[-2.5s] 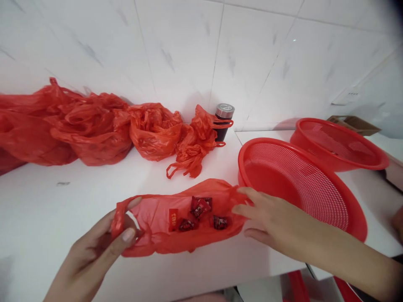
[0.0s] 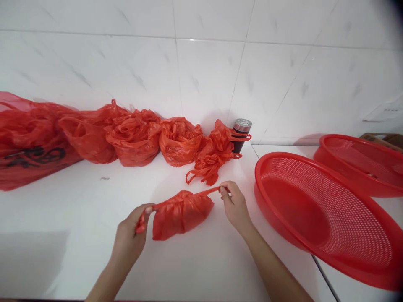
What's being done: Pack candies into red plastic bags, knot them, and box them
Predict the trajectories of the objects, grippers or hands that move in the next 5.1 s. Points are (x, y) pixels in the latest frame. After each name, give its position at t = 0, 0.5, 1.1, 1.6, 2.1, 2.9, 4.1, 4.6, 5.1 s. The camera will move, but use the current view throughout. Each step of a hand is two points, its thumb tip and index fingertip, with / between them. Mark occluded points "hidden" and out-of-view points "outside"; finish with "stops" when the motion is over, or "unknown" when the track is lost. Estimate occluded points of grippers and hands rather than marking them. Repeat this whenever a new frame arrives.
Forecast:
red plastic bag: (181, 214) (187, 210) (192, 201) (185, 204) (169, 214) (73, 207) stops
red plastic colander: (362, 164) (362, 164) (362, 164) (362, 164) (362, 164) (362, 164) (398, 171) (375, 176) (333, 183)
left hand: (151, 207)/(156, 208) (173, 194)/(175, 196) (171, 194)/(175, 192) (155, 196)/(157, 197) (167, 198)/(168, 199) unknown
right hand: (223, 186)/(219, 190) (205, 184)/(203, 185) (213, 182)/(212, 182) (215, 182)/(214, 182) (216, 181)/(216, 180) (217, 213)/(214, 212) (386, 181)/(397, 181) unknown

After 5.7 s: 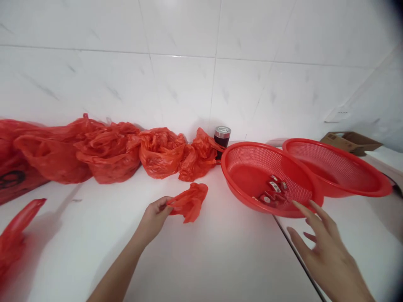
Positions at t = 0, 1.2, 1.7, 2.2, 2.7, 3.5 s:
red plastic bag: (189, 202) (165, 256) (190, 241) (200, 244) (203, 239) (195, 236)
handful of red and white candies: (274, 190) (274, 190) (273, 198) (273, 205) (257, 183) (203, 233)
left hand: (174, 201)/(178, 205) (128, 222)/(130, 230) (153, 233)/(158, 227) (161, 238)/(164, 227) (166, 230)/(164, 218) (156, 234)/(148, 216)
right hand: (289, 225)/(295, 202) (209, 254)/(199, 237) (249, 193)/(240, 177) (256, 200)/(257, 186) (253, 184)/(250, 182) unknown

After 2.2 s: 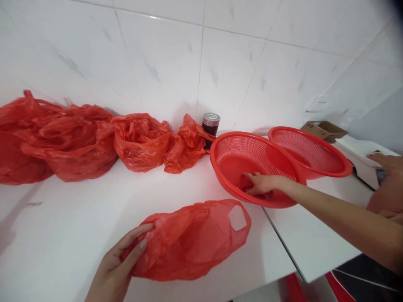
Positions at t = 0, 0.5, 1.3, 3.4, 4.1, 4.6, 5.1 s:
red plastic bag: (189, 241) (193, 236) (183, 233) (107, 260) (124, 198) (122, 232) (117, 216)
handful of red and white candies: (259, 192) (246, 172) (193, 228) hidden hidden hidden hidden
left hand: (146, 239)/(149, 225) (150, 231)/(148, 216) (138, 236)/(129, 216) (31, 192)/(14, 191) outside/(7, 108) (108, 148)/(130, 132) (109, 146)/(130, 170)
right hand: (244, 189)/(245, 175) (243, 174)/(240, 172) unknown

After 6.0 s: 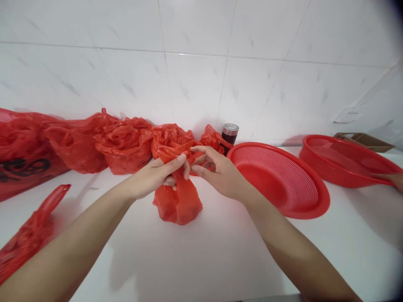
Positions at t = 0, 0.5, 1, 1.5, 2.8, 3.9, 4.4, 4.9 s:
red plastic bag: (178, 199) (178, 200) (185, 207) (170, 210) (172, 205) (45, 174) outside hidden
left hand: (186, 156)/(184, 180) (185, 180)/(187, 186) (182, 182)/(192, 172) (134, 208)/(144, 206) (145, 191)/(147, 196) (23, 171)/(9, 167) outside unknown
right hand: (195, 167)/(190, 154) (193, 181)/(182, 170) (193, 174)/(189, 180) (208, 179)/(209, 187) (201, 187)/(210, 200) (209, 186)/(211, 189) (208, 188)/(210, 191) (210, 203)/(211, 208)

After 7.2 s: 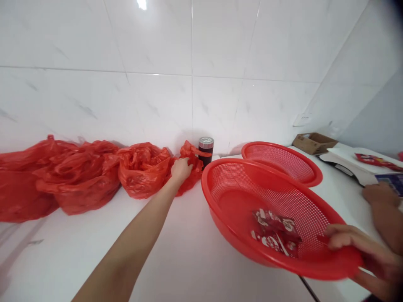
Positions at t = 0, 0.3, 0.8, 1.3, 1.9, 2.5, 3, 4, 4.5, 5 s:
red plastic bag: (190, 157) (191, 140) (178, 261) (162, 281) outside (164, 274) (167, 259) (191, 278) (197, 272) (195, 273)
red and white candy packet: (268, 241) (268, 241) (268, 241) (268, 241) (268, 241) (268, 241) (268, 241) (233, 198) (186, 288) (186, 288)
dark red candy packet: (264, 219) (264, 219) (264, 219) (264, 219) (264, 219) (264, 219) (264, 219) (264, 219) (264, 219) (232, 190)
left hand: (193, 157)/(190, 154) (179, 154)/(178, 151) (156, 257)/(154, 254) (110, 282)/(111, 279) (166, 271)/(176, 251) (102, 264)/(118, 250) (118, 257)/(133, 248) outside/(153, 279) (150, 298)/(151, 257) (151, 296)/(153, 256)

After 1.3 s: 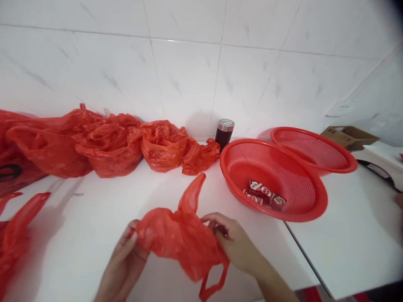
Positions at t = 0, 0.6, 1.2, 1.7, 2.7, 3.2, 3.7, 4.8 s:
red plastic bag: (183, 237) (185, 256) (186, 233) (183, 224) (205, 238) (210, 238) stops
red and white candy packet: (254, 198) (254, 198) (254, 198) (254, 198) (256, 179) (207, 245) stops
dark red candy packet: (258, 187) (258, 187) (258, 187) (258, 187) (258, 187) (258, 187) (253, 172) (216, 239)
red and white candy packet: hidden hidden hidden hidden hidden hidden (259, 202) (249, 192)
left hand: (143, 230)/(142, 229) (185, 231)/(193, 218) (138, 214)/(149, 207) (144, 215)/(155, 210) (166, 263)/(174, 235) (172, 248)/(172, 219) (173, 247)/(174, 218) (174, 242)/(173, 216)
right hand: (213, 236)/(199, 224) (204, 249)/(198, 262) (216, 249)/(207, 217) (219, 244)/(203, 220) (244, 185)/(243, 179) (247, 183)/(243, 171) (246, 176)/(245, 174) (251, 195)/(247, 192)

